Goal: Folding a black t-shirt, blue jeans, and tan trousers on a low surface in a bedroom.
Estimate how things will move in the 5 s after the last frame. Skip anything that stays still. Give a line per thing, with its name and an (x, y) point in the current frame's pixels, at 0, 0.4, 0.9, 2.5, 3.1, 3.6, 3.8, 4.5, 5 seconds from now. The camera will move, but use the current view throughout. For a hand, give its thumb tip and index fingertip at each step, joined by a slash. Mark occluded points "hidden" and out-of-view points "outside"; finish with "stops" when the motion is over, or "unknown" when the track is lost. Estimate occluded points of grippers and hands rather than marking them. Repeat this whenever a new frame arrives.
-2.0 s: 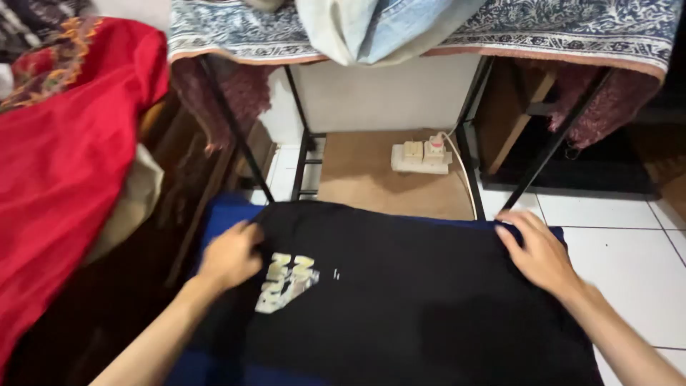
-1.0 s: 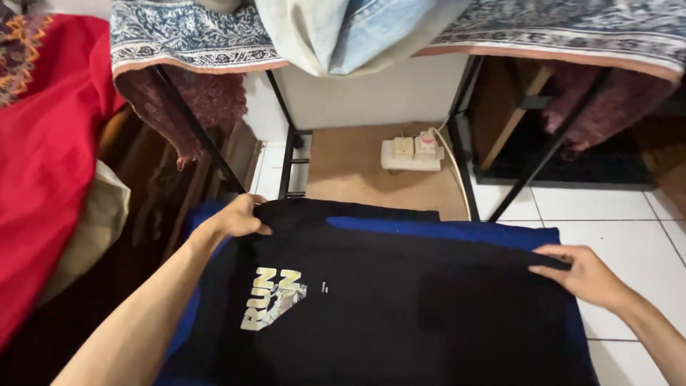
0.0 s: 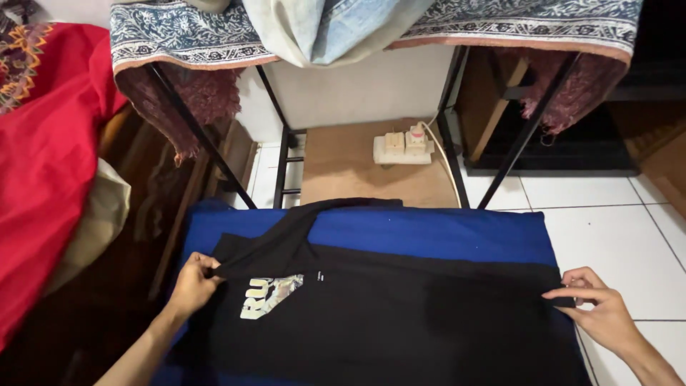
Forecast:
black t-shirt: (386, 316) (377, 308) (346, 290) (373, 315) (382, 308) (376, 317) (380, 319) (377, 325) (364, 326)
left hand: (225, 273)/(219, 269) (230, 279)/(227, 267) (241, 277)/(235, 260) (227, 309)/(253, 287) (269, 251)/(264, 255) (263, 234)/(260, 241) (275, 242)/(264, 239) (351, 286)/(323, 244) (340, 268)/(299, 247)
right hand: (560, 310)/(548, 296) (531, 263)/(514, 249) (335, 200)/(330, 194) outside (501, 294)/(493, 301) (500, 285)/(502, 287) (490, 271)/(496, 278) (434, 304)/(442, 268) (521, 312)/(545, 295)

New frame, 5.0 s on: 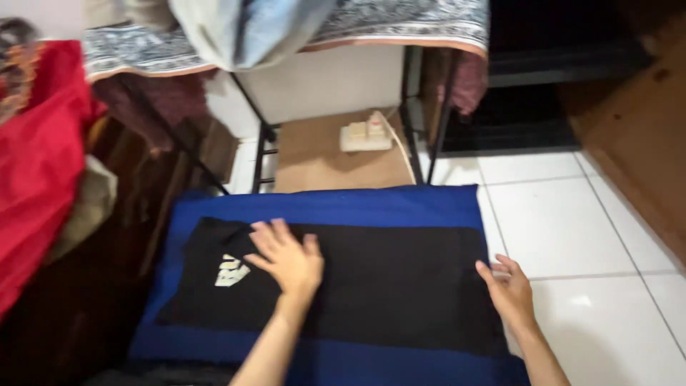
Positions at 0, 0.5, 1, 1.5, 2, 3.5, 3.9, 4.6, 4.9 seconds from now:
black t-shirt: (338, 284) (336, 282) (332, 271) (299, 265) (298, 271) (320, 274) (320, 274) (368, 243) (398, 269)
left hand: (316, 237)/(279, 220) (436, 273)/(418, 245) (445, 265)/(430, 238) (354, 265)/(374, 242) (358, 304)/(377, 273) (301, 253)/(342, 236) (281, 291)/(252, 286) (361, 265)/(355, 251) (326, 275)/(329, 273)
right hand: (476, 267)/(498, 252) (462, 258)/(472, 248) (467, 249)/(492, 238) (356, 236)/(364, 227) (359, 282)/(351, 248) (323, 236)/(341, 208) (352, 250)/(373, 223) (359, 241)/(355, 200) (329, 322)/(331, 275)

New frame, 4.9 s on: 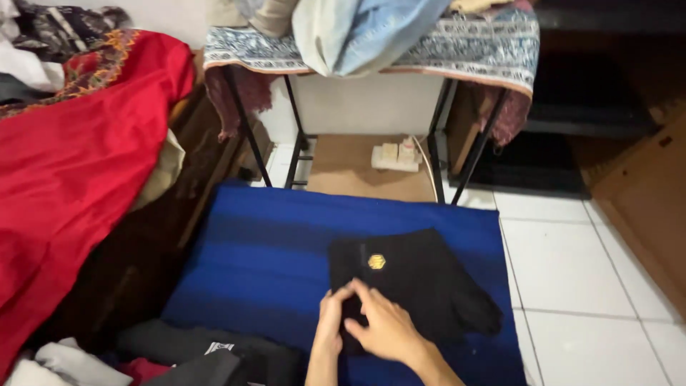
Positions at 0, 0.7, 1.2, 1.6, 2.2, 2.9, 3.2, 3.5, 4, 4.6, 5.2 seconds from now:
black t-shirt: (413, 284) (402, 318) (380, 310) (392, 313) (392, 312) (396, 305) (400, 318) (405, 318) (398, 315) (390, 309) (420, 337)
left hand: (343, 284)/(342, 285) (417, 286)/(440, 260) (419, 280)/(437, 270) (405, 273)/(407, 250) (387, 264)/(408, 253) (382, 257)/(386, 250) (424, 255)/(426, 253) (433, 248)/(430, 254) (379, 241)/(365, 246) (344, 281)/(344, 281) (381, 271)/(372, 268)
right hand: (350, 324)/(354, 281) (461, 342)/(476, 306) (437, 340)/(432, 314) (447, 346)/(459, 329) (426, 352)/(450, 355) (411, 363)/(426, 361) (467, 350)/(469, 352) (466, 354)/(468, 348) (468, 339)/(491, 332) (427, 317)/(438, 312) (471, 292)/(482, 285)

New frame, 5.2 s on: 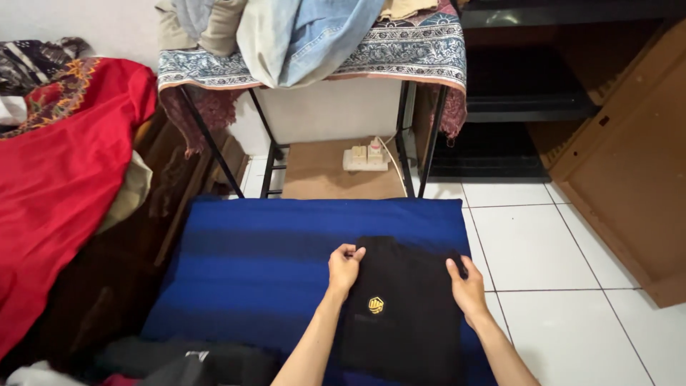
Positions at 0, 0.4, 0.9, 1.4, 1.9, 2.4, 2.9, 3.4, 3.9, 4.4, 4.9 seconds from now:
black t-shirt: (405, 309) (415, 303) (285, 254) outside outside outside hidden hidden hidden hidden hidden
faded blue jeans: (305, 38) (305, 38) (305, 38) (305, 38) (305, 38) (305, 38) (305, 38) outside outside (371, 50) (294, 120)
left hand: (364, 250)/(356, 249) (380, 266)/(367, 248) (179, 285)/(161, 260) outside outside outside (239, 58)/(196, 50) (318, 38)/(313, 43) outside (350, 161)/(347, 165) (201, 95)/(212, 84)
right hand: (449, 261)/(461, 254) (440, 279)/(451, 269) (321, 202)/(315, 197) outside outside outside/(28, 350) (267, 58)/outside (324, 25)/(329, 14) (394, 49)/(378, 42) (382, 76)/(372, 87) (410, 164)/(393, 160)

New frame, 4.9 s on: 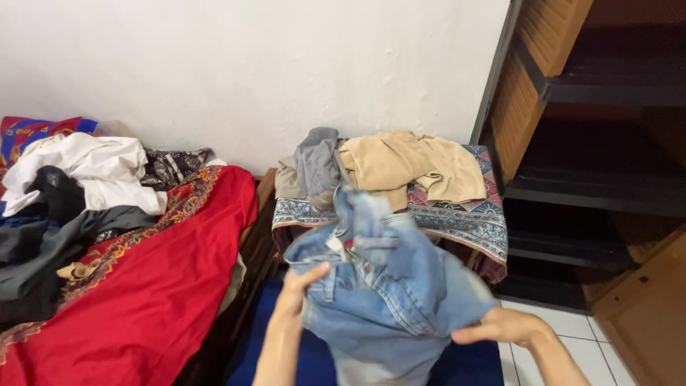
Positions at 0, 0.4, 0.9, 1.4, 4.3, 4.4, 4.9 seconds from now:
faded blue jeans: (386, 300) (347, 335) (346, 325) (368, 308) (537, 354) (479, 366) (374, 380)
left hand: (326, 267)/(328, 249) (351, 263)/(356, 250) (274, 286)/(267, 282) (297, 283)/(289, 256) (386, 323)/(393, 301) (334, 344)/(341, 324) outside
right hand: (460, 335)/(445, 316) (394, 322)/(394, 257) (424, 267)/(426, 253) (449, 226)/(449, 218) (597, 77)/(615, 61) (502, 124)/(512, 111) (339, 347)/(337, 317)

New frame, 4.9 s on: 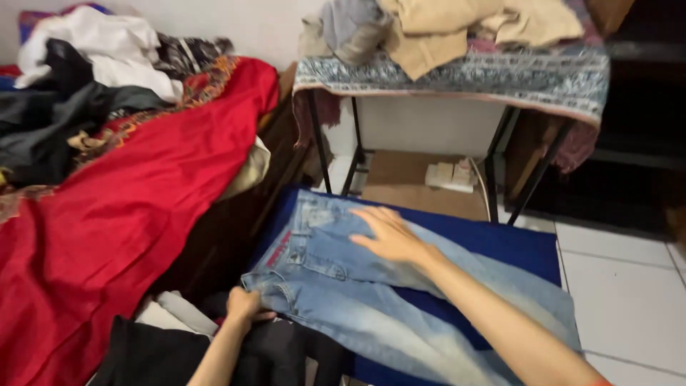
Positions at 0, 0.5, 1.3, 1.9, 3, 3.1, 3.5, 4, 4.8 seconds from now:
faded blue jeans: (397, 284) (409, 295) (399, 295) (416, 286) (425, 293) (422, 295) (410, 298) (407, 299) (403, 289)
left hand: (260, 287)/(262, 290) (271, 273)/(243, 268) (334, 285)/(334, 262) (550, 318)/(591, 306) (548, 292)/(550, 290) (548, 294)/(550, 287) (497, 333)/(507, 322) (281, 282)/(267, 260) (256, 282)/(252, 274)
right hand: (359, 237)/(358, 209) (545, 326)/(557, 316) (547, 332)/(551, 326) (650, 357)/(628, 349) (674, 342)/(661, 333) (665, 341)/(648, 333) (590, 353)/(574, 356) outside/(643, 385) (498, 286)/(508, 261)

